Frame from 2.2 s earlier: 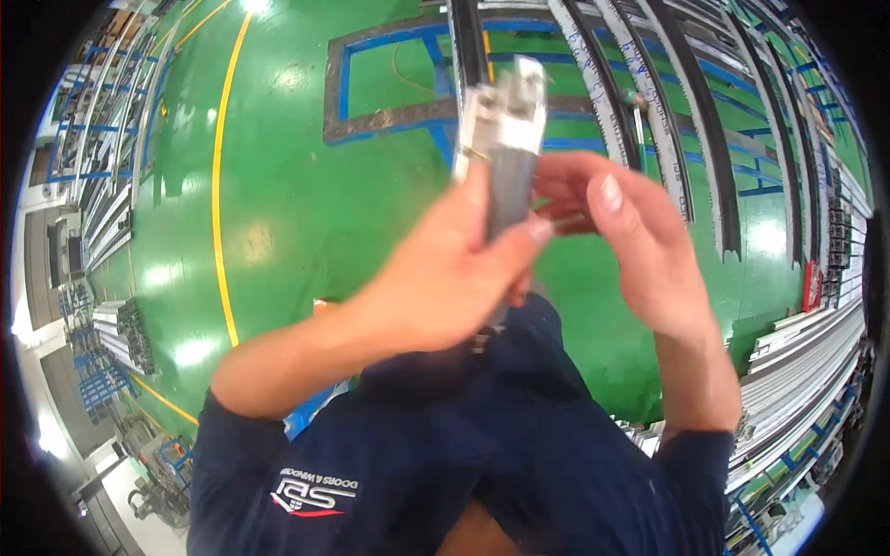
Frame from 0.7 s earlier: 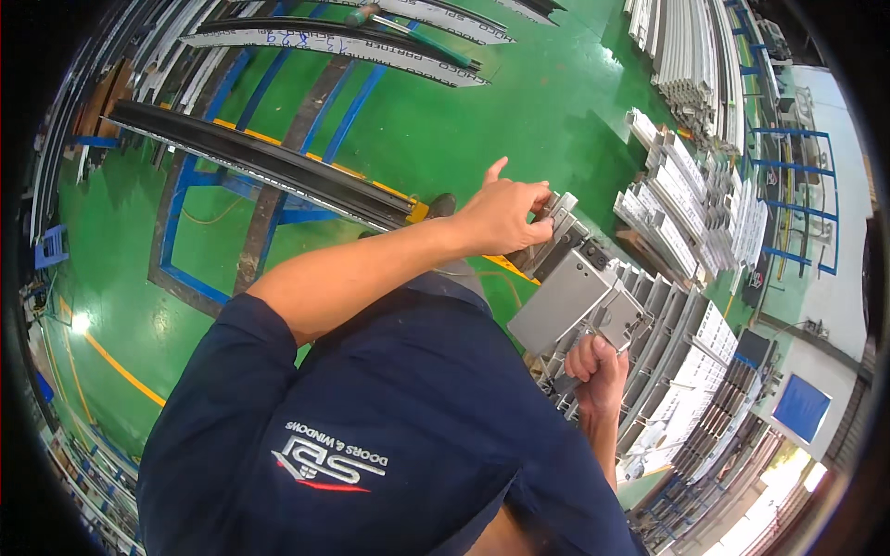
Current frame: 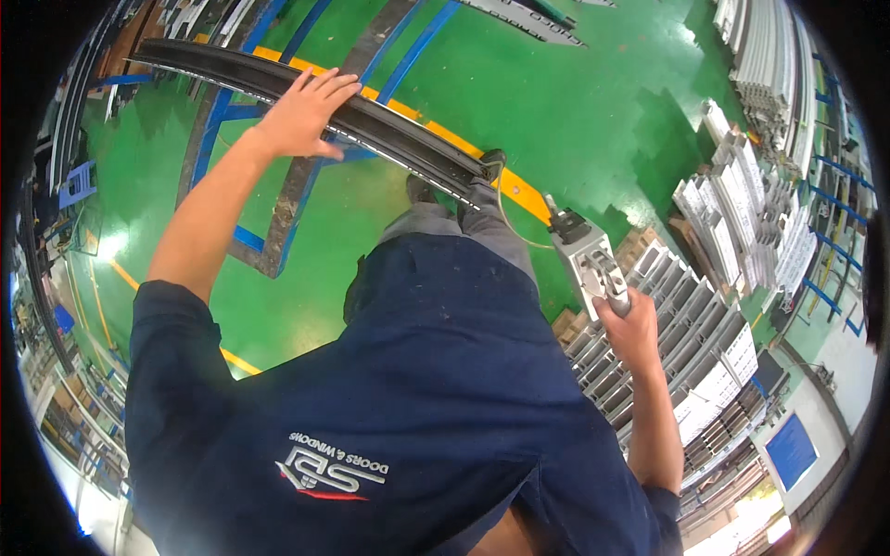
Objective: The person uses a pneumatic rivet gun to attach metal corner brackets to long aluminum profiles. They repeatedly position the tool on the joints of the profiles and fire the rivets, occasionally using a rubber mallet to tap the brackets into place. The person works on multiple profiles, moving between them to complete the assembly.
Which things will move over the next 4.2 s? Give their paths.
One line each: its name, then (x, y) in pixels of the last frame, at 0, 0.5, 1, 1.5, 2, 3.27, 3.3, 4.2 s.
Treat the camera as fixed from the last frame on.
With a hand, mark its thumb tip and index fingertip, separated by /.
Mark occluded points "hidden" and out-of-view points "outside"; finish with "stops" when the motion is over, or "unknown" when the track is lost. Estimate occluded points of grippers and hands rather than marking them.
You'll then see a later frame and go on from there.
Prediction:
silver pneumatic rivet gun: (588, 264) (548, 227) (545, 226) (549, 226) (539, 219) (507, 145) (504, 140) (499, 140)
long black aluminum profile: (309, 100) (330, 84) (327, 76) (324, 73) (323, 69) (305, 55) (299, 55) (283, 41)
left hand: (342, 150)/(365, 82) (334, 132)/(356, 78) (330, 134)/(357, 79) (330, 137)/(356, 81) (331, 136)/(358, 80) (308, 114)/(325, 61) stops
right hand: (599, 302)/(606, 304) (575, 263)/(585, 260) (570, 263)/(585, 254) (577, 264)/(590, 256) (570, 259)/(581, 247) (532, 183)/(556, 172) (527, 176)/(553, 165) (527, 171)/(543, 157)

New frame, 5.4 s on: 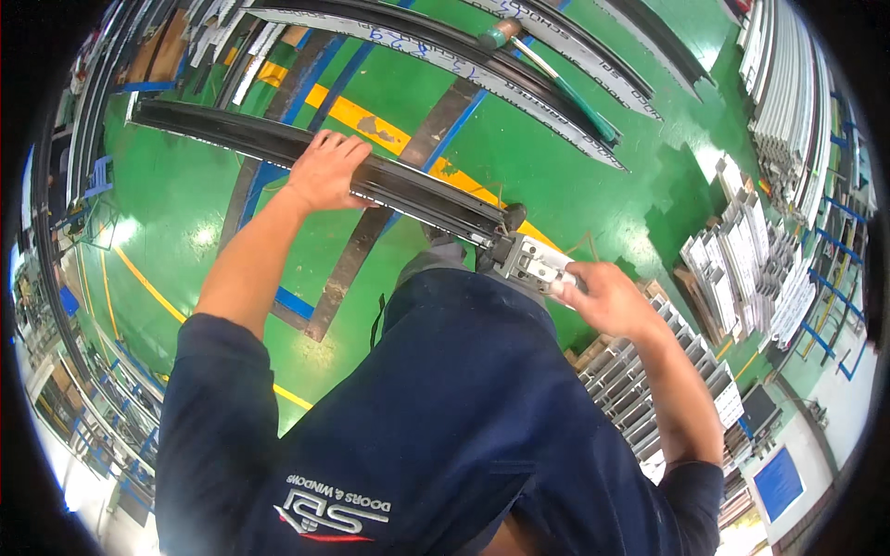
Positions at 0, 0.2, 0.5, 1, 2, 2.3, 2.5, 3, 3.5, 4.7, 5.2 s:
silver pneumatic rivet gun: (535, 267) (541, 267) (542, 263) (542, 308) (546, 326) (546, 325) (545, 324) (553, 327) (558, 328) (576, 334) (541, 310)
long black aluminum profile: (323, 161) (319, 162) (326, 173) (423, 282) stops
green-handled rubber mallet: (545, 72) (545, 72) (545, 72) (545, 72) (550, 43) (529, 129) (497, 198) (504, 227) (524, 243) (519, 227) (463, 170)
left hand: (367, 202)/(369, 148) (368, 202)/(370, 146) (370, 200)/(359, 142) (555, 346)/(569, 328) (581, 327)/(579, 330) (584, 327)/(581, 328) (583, 328)/(579, 326) (592, 330)/(584, 331) (597, 332)/(588, 333) (610, 337)/(605, 341) (585, 311)/(571, 312)
right hand: (553, 288)/(566, 285) (564, 307)/(569, 275) (562, 301)/(560, 272) (558, 324)/(547, 304) (538, 44)/(536, 58) (514, 120)/(519, 144) (488, 203)/(517, 211) (495, 224)/(531, 224) (509, 232)/(543, 225) (505, 222)/(536, 225) (445, 169)/(479, 176)

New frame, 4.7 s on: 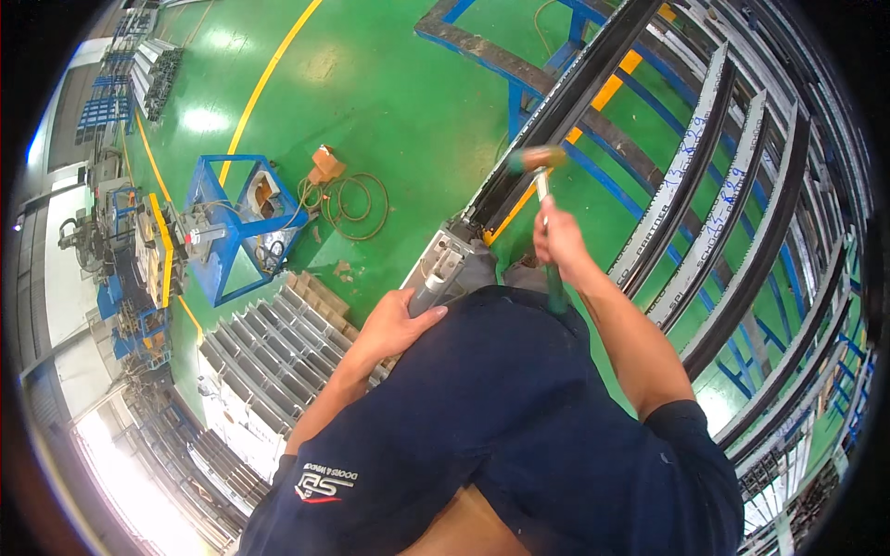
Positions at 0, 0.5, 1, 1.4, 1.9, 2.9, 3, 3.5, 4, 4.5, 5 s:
silver pneumatic rivet gun: (441, 271) (476, 225) (463, 241) (464, 239) (401, 276) (324, 120) (334, 103) (361, 82) (370, 81) (371, 87) (381, 81)
long black aluminum profile: (577, 92) (577, 92) (577, 92) (605, 68) (605, 58) (607, 48) stops
green-handled rubber mallet: (547, 208) (599, 162) (583, 171) (556, 103) (551, 121) (691, 209) (694, 210) (679, 230) (671, 237) (676, 244) (673, 245)
left hand: (444, 309)/(430, 309) (481, 271)/(467, 263) (470, 286)/(457, 283) (465, 281)/(452, 276) (400, 302)/(396, 306) (314, 138)/(305, 141) (322, 121)/(312, 124) (342, 97)/(330, 101) (347, 95)/(339, 98) (348, 101)/(342, 103) (358, 96)/(349, 100)
right hand: (550, 196)/(545, 226) (601, 147)/(591, 176) (565, 167)/(567, 200) (515, 118)/(549, 131) (526, 138)/(542, 144) (684, 213)/(687, 220) (687, 215)/(683, 222) (679, 231)/(672, 244) (663, 233)/(665, 252) (667, 237)/(670, 257) outside

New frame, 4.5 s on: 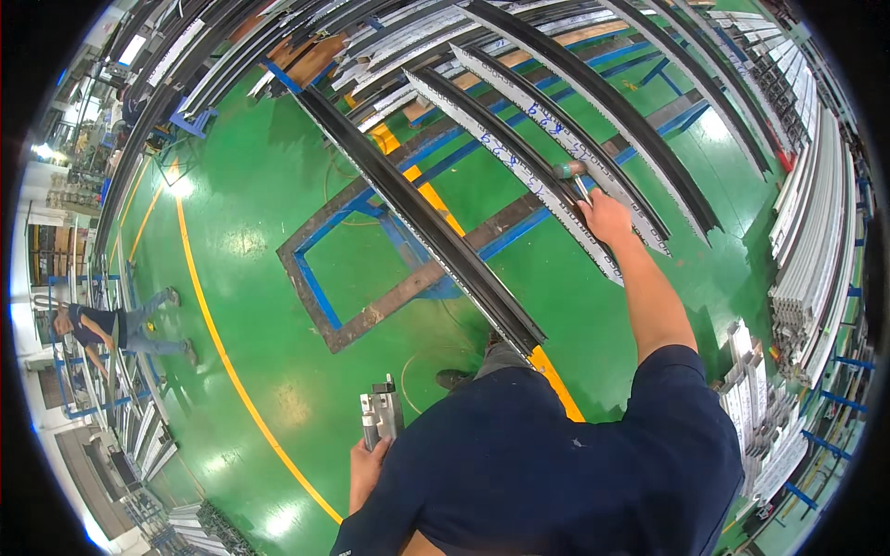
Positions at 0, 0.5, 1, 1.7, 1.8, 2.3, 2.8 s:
silver pneumatic rivet gun: (381, 416) (380, 407) (366, 397) (336, 418) (362, 427) (546, 494) (510, 503)
left hand: (387, 438)/(384, 441) (387, 429)/(385, 436) (372, 422)/(367, 416) (336, 453)/(340, 431) (360, 470)/(365, 442) (496, 467)/(509, 433) (395, 156)/(402, 171)
right hand: (579, 203)/(596, 202) (572, 501)/(474, 493) outside (351, 485)/(351, 458) (370, 492)/(362, 455) (578, 493)/(565, 488) (493, 498)/(490, 501)

